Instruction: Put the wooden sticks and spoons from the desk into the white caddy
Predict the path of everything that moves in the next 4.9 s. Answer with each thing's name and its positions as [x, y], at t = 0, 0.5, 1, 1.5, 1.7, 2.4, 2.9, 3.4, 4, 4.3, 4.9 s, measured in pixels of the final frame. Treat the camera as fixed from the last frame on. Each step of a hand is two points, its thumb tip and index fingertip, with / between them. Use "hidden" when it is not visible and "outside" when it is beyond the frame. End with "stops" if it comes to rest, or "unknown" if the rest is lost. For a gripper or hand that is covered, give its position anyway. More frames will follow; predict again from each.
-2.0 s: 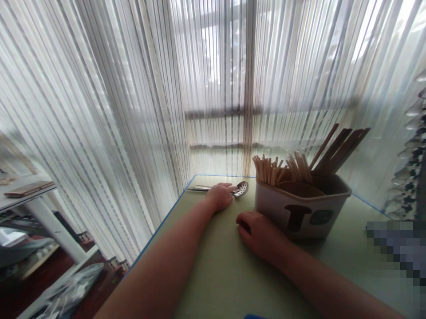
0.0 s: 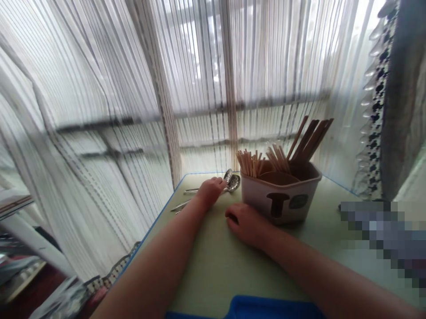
slotted steel spoon: [205, 193] [192, 189] [192, 211] [199, 216] [200, 219] [204, 227] [206, 231] stops
steel soup ladle: hidden [212, 197] [212, 197] [212, 197] [212, 197] [212, 197] [209, 202] [209, 208] [207, 220] stops
perforated steel skimmer spoon: hidden hidden [210, 192] [210, 192] [210, 192] [210, 192] [210, 192] [210, 192] [212, 192] [212, 192] [199, 196]
left hand: [221, 187]/[223, 186] [213, 190]/[215, 189] unknown
right hand: [230, 218]/[227, 220] [234, 213]/[228, 208] [228, 203]/[225, 205] [233, 211]/[230, 207] [235, 211]/[231, 210] [235, 210]/[230, 210] [235, 208]/[231, 208] [232, 208]/[231, 209] [229, 208]/[228, 208] [227, 207]/[228, 208] [226, 210]/[225, 203]

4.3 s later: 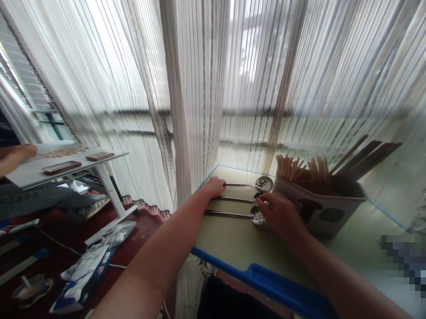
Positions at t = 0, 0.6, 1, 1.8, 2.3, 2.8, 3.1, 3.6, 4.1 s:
perforated steel skimmer spoon: [244, 185] [235, 184] [225, 177] [223, 171] [234, 179] [285, 151] [303, 147] [299, 155] [329, 160]
left hand: [224, 188]/[225, 186] [219, 183]/[219, 182] [211, 159]/[208, 158] [193, 144]/[189, 147] [202, 155]/[197, 157] [262, 110]/[250, 116] [289, 106]/[276, 111] [299, 116]/[285, 119] [344, 133]/[329, 134]
right hand: [259, 200]/[258, 202] [259, 201]/[257, 196] [261, 202]/[259, 197] [269, 201]/[265, 192] [276, 199]/[270, 193] [337, 186]/[330, 180] [345, 185]/[341, 180] [339, 187]/[333, 190] [365, 208]/[371, 192]

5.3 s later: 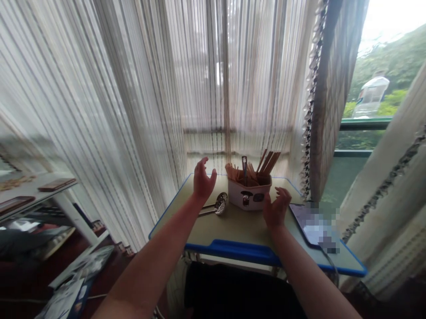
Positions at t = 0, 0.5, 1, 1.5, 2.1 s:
slotted steel spoon: [208, 212] [202, 213] [201, 212] [208, 213] [219, 198]
left hand: [214, 170]/[209, 158] [205, 217]/[201, 213] [205, 217]/[204, 215] [208, 221]/[206, 219] [194, 208]/[181, 197]
right hand: [268, 195]/[275, 188] [228, 220]/[220, 208] [228, 221]/[228, 216] [232, 215]/[227, 203] [247, 205]/[246, 196]

